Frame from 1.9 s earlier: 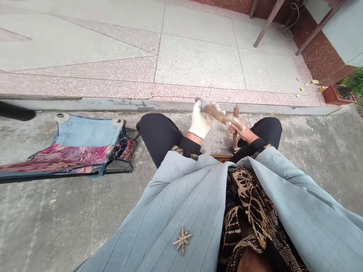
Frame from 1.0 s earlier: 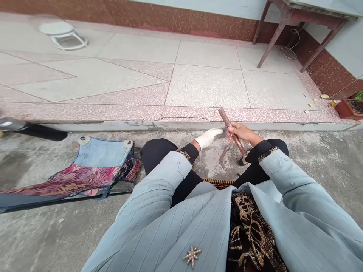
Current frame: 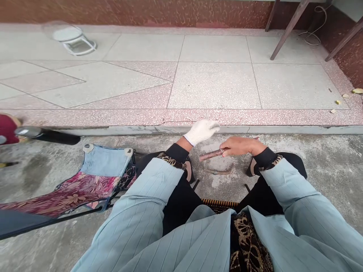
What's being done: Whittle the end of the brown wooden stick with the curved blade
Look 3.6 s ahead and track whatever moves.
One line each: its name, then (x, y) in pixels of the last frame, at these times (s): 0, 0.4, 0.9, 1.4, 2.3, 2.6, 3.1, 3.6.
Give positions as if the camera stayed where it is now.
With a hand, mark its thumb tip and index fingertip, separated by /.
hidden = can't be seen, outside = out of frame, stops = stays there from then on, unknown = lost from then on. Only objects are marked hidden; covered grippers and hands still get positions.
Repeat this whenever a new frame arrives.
straight brown wooden stick: (227, 150) (245, 125) (228, 149) (241, 132) (246, 129) (231, 158) (240, 131) (237, 133)
small coil of silvery wire: hidden hidden (217, 134) (220, 143) (223, 147) (214, 133) (223, 146) hidden
left hand: (217, 128)/(217, 128) (226, 149)/(224, 152) (221, 136)/(222, 138) (225, 146)/(224, 149) (227, 152)/(226, 156) (218, 135)/(218, 138) (227, 149)/(224, 152) unknown
right hand: (224, 157)/(228, 156) (238, 125)/(241, 129) (224, 156)/(227, 156) (234, 132)/(236, 134) (239, 128)/(242, 131) (230, 163)/(232, 165) (234, 132)/(238, 134) (232, 136)/(234, 139)

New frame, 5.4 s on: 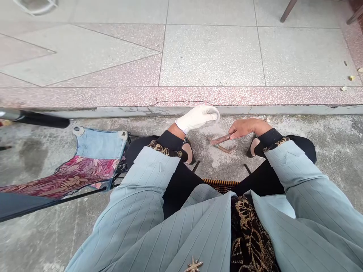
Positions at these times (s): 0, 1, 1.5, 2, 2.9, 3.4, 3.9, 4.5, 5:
straight brown wooden stick: (235, 134) (244, 111) (249, 99) (245, 109) (241, 125) (252, 93) (247, 99) (245, 103) (241, 112)
small coil of silvery wire: (213, 115) (209, 112) (221, 124) (215, 117) (213, 118) (216, 117) (221, 125) (216, 116) (224, 129)
left hand: (218, 119)/(218, 121) (213, 116)/(213, 119) (226, 127)/(225, 130) (221, 121)/(220, 123) (220, 122)/(217, 126) (222, 118)/(219, 121) (228, 131)/(225, 132) (221, 118)/(219, 122) (227, 134)/(224, 137)

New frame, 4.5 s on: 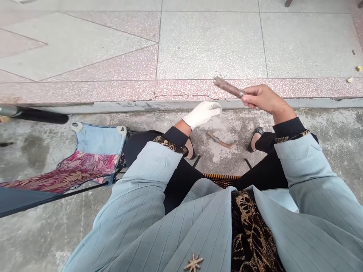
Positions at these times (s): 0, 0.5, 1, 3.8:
straight brown wooden stick: (246, 96) (241, 106) (237, 105) (235, 138)
small coil of silvery wire: (216, 110) (224, 124) (217, 111) (215, 113)
left hand: (221, 112)/(219, 116) (227, 129)/(224, 131) (220, 108)/(219, 117) (221, 116)/(220, 119)
right hand: (238, 102)/(245, 107) (236, 108)/(241, 110) (229, 111)/(235, 115) (231, 138)/(230, 135)

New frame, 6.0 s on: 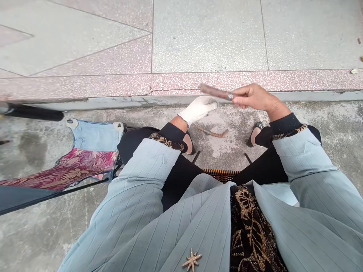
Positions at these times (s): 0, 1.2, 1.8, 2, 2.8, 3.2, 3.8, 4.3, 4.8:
straight brown wooden stick: (237, 98) (236, 97) (239, 100) (250, 81) (235, 120) (247, 104) (246, 113) (251, 127) (253, 112)
small coil of silvery wire: (212, 105) (221, 115) (222, 118) (223, 119) (223, 122) (223, 123) (227, 125) (228, 129) (222, 123)
left hand: (217, 107)/(216, 111) (225, 117)/(221, 122) unknown
right hand: (229, 105)/(232, 108) (232, 99)/(233, 103) (232, 108)/(236, 111) (241, 76)/(245, 87) (230, 126)/(228, 126) (242, 106)/(243, 107) (240, 117)/(233, 110) (245, 131)/(245, 131) (246, 113)/(242, 114)

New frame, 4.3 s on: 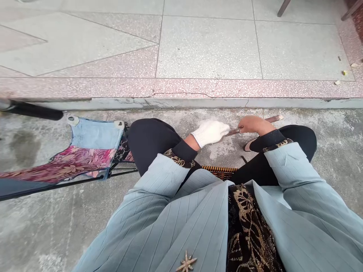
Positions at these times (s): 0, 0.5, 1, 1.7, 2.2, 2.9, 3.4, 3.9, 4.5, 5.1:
straight brown wooden stick: (247, 128) (247, 111) (239, 131) (238, 138) (240, 117) (240, 115) (239, 129) (242, 121) (244, 110) (241, 134)
small coil of silvery wire: (225, 129) (220, 124) (218, 120) (218, 120) (227, 132) (223, 126) (219, 121) (223, 129) (220, 123) (219, 124)
left hand: (226, 131)/(224, 133) (223, 124)/(223, 125) (220, 121)/(221, 123) (221, 122)/(221, 124) (229, 134)/(227, 137) (226, 129)/(225, 133) (223, 124)/(223, 126) (225, 132)/(224, 136) (224, 125)/(223, 129) (221, 126)/(220, 130)
right hand: (241, 131)/(241, 132) (241, 112)/(238, 114) (237, 135)/(234, 135) (239, 143)/(239, 144) (235, 119)/(236, 121) (235, 118)/(235, 119) (236, 135)/(235, 136) unknown

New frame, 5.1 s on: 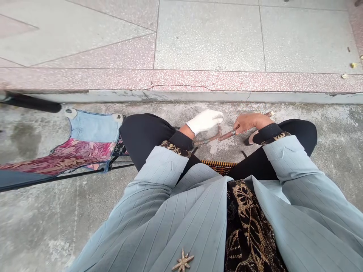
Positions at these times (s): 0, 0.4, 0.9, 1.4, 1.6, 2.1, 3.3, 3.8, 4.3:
straight brown wooden stick: (241, 129) (240, 108) (239, 122) (241, 105) (241, 107) (237, 112) (245, 123) (245, 97) (247, 111)
small coil of silvery wire: (219, 118) (224, 124) (223, 123) (221, 120) (224, 125) (220, 118) (220, 118) (226, 123) (219, 113)
left hand: (221, 120)/(220, 124) (226, 127)/(223, 131) (225, 127)/(223, 131) (226, 124)/(222, 128) (227, 129)/(224, 133) (224, 119)/(220, 124) (223, 121)/(223, 123) (228, 125)/(228, 129) (222, 114)/(223, 117)
right hand: (237, 134)/(238, 135) (235, 110)/(238, 113) (234, 127)/(237, 128) (233, 108)/(237, 112) (235, 108)/(238, 111) (230, 117)/(231, 119) (240, 127)/(241, 129) (238, 97)/(240, 101) (239, 117)/(237, 117)

